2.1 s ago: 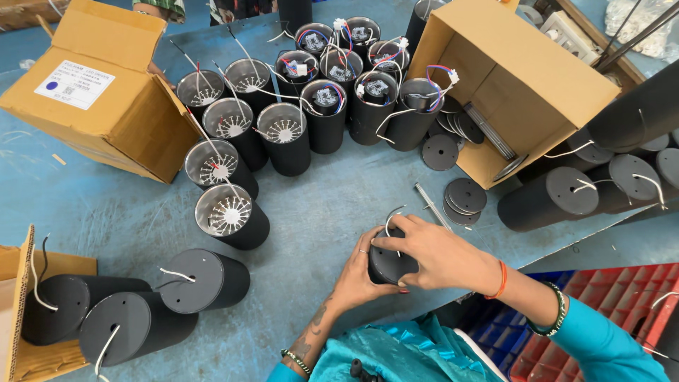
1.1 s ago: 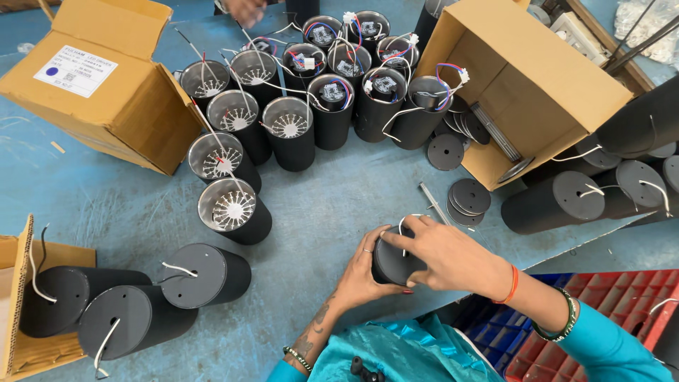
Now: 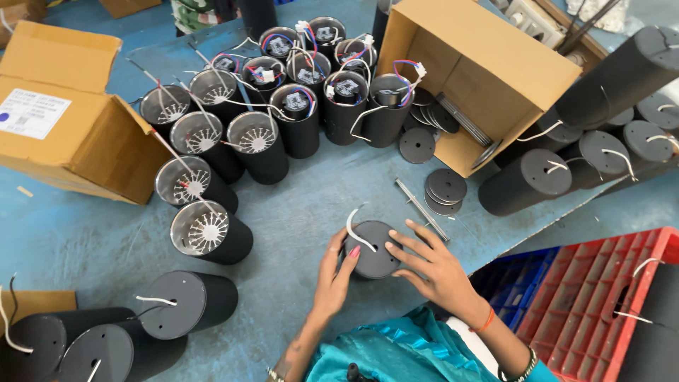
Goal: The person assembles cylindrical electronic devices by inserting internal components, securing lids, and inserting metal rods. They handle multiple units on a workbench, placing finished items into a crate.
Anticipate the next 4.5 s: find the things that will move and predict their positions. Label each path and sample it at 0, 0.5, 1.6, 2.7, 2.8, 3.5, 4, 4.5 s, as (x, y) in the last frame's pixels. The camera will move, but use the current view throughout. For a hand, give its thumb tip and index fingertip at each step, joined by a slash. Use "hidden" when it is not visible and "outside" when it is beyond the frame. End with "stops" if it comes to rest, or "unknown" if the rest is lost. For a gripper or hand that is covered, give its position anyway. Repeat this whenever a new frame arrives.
metal bar tool: (422, 209) (422, 209) (422, 209) (376, 205) (362, 221) (357, 247) (356, 245) (359, 239)
left hand: (355, 251)/(353, 228) (352, 241)/(360, 224) (359, 233)/(366, 224) (380, 278)/(348, 222) (381, 278)/(348, 221) (394, 278)/(344, 223) (392, 278)/(351, 219) (393, 274)/(351, 222)
right hand: (396, 278)/(390, 246) (377, 285)/(376, 257) (380, 284)/(380, 255) (401, 217)/(388, 208) (387, 226)/(377, 216) (389, 244)/(369, 232) (396, 239)/(369, 232) (383, 251)/(370, 224)

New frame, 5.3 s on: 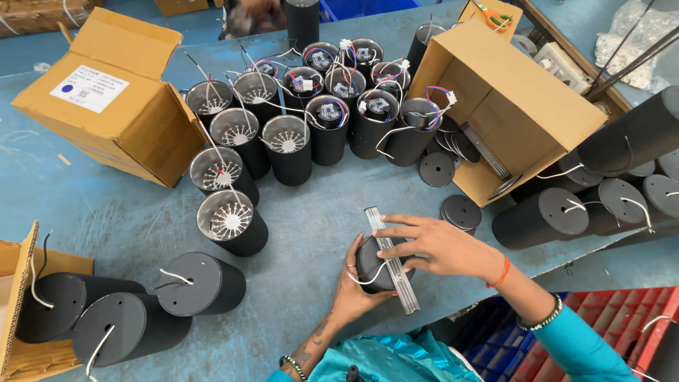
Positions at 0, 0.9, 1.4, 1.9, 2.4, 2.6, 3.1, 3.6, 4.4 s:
black cylindrical housing with lid: (380, 264) (379, 268) (380, 268) (377, 272) (372, 269) (382, 265) (332, 261) (250, 309) (197, 279)
metal bar tool: (392, 260) (384, 249) (390, 265) (369, 258) (387, 254) (408, 238) (433, 250) (415, 241) (417, 255)
left hand: (402, 296)/(359, 230) (399, 289)/(363, 238) (397, 295)/(363, 241) (397, 296)/(362, 238) (394, 292)/(363, 238) (397, 293)/(362, 240) (354, 281)/(304, 245) (286, 306)/(215, 315) (240, 270)/(170, 292)
right hand: (407, 273)/(380, 258) (377, 259)/(397, 258) (418, 275)/(377, 262) (377, 273)/(388, 248) (376, 258)/(385, 226) (399, 246)/(410, 212) (421, 240)/(432, 226) (402, 233)/(412, 217) (406, 241)/(415, 227)

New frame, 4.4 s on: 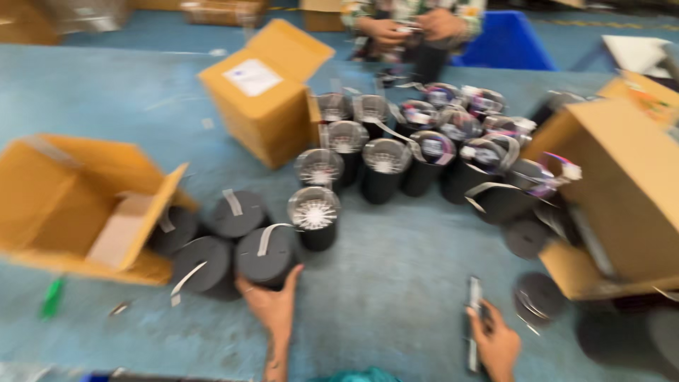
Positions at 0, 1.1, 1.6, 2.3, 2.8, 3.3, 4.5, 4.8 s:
metal bar tool: (474, 324) (495, 331) (507, 314) (491, 328) (480, 339) stops
black cylindrical housing with wired driver: (517, 191) (517, 191) (506, 200) (463, 226) (409, 297) (424, 295) (436, 298) (436, 298)
left hand: (301, 265)/(241, 260) (482, 250)/(491, 203) (517, 220)/(521, 161) (456, 236)/(477, 195) (399, 290)/(416, 265) (387, 306)/(380, 292) (438, 302)/(439, 284) (436, 288)/(432, 279)
right hand: (467, 304)/(481, 293) (474, 319)/(496, 310) (469, 305)/(486, 297) (510, 304)/(518, 298) (503, 306)/(525, 283) (510, 300)/(534, 272) (485, 296)/(489, 278) (463, 295)/(468, 276)

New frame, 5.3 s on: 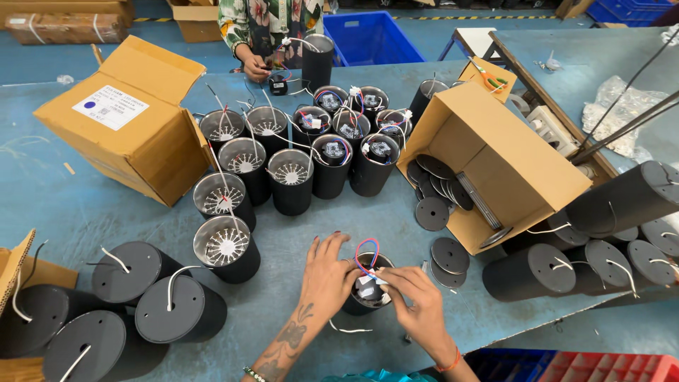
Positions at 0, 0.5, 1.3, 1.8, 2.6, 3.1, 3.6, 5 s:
left hand: (361, 276)/(359, 264) (363, 289)/(370, 268) (349, 289)/(352, 274) (355, 287)/(352, 269) (366, 293)/(357, 274) (361, 295)/(355, 281) (362, 298)/(356, 283) (364, 303)/(360, 291)
right hand: (385, 288)/(380, 273) (408, 278)/(409, 265) (366, 298)/(361, 287) (373, 295)/(361, 267) (370, 296)/(364, 261) (370, 294)/(361, 266) (365, 299)/(360, 262) (387, 279)/(378, 267)

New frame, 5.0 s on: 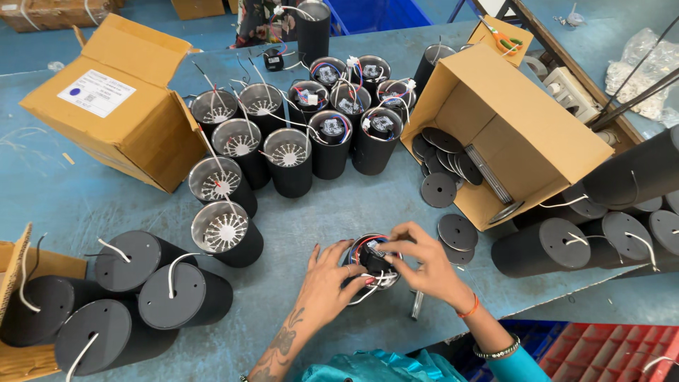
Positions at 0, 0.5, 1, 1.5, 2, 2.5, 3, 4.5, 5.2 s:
left hand: (369, 283)/(365, 272) (367, 281)/(364, 272) (367, 280)/(365, 271) (365, 273)/(362, 265) (348, 258)/(351, 267) (357, 294)/(359, 290) (357, 298)/(361, 279) (383, 263)/(370, 233) (377, 266)/(379, 261)
right hand: (392, 259)/(381, 247) (384, 280)/(380, 276) (386, 237)/(381, 229) (378, 267)/(378, 253) (374, 283)/(375, 259) (387, 279)/(375, 261) (393, 286)/(379, 280) (374, 275)/(374, 263) (410, 259)/(409, 245)

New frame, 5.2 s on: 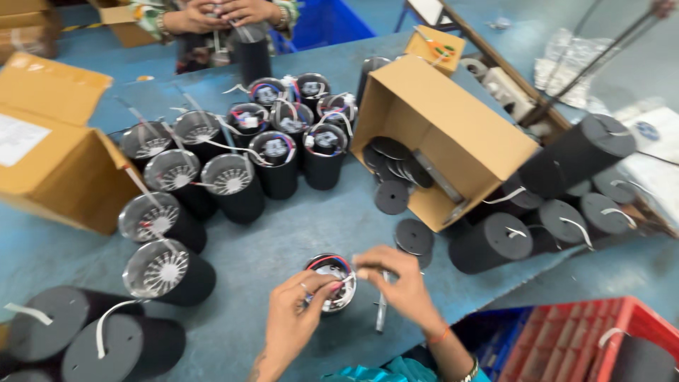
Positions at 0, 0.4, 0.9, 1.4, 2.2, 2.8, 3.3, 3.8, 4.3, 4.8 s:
black cylindrical housing with wired driver: (328, 282) (328, 282) (328, 282) (328, 282) (322, 294) (313, 294) (320, 289) (312, 305) (318, 285) (314, 284)
black round lid: (414, 236) (410, 236) (407, 222) (352, 284) (323, 290) (320, 286) (323, 280) (324, 295) (328, 285) (327, 279)
left hand: (331, 286)/(333, 280) (328, 289)/(330, 280) (326, 289)/(330, 284) (339, 290)/(344, 288) (329, 308)/(329, 282) (299, 302)/(301, 265) (313, 297)/(317, 286) (301, 295)/(310, 274) (299, 250)/(304, 233) (316, 259)/(318, 242)
right hand: (365, 273)/(362, 259) (403, 252)/(399, 216) (400, 242)/(400, 204) (377, 289)/(337, 249) (329, 322)/(323, 244) (324, 320)/(324, 241) (326, 316)/(327, 235) (325, 335)/(321, 255) (334, 303)/(320, 253) (324, 298)/(307, 260)

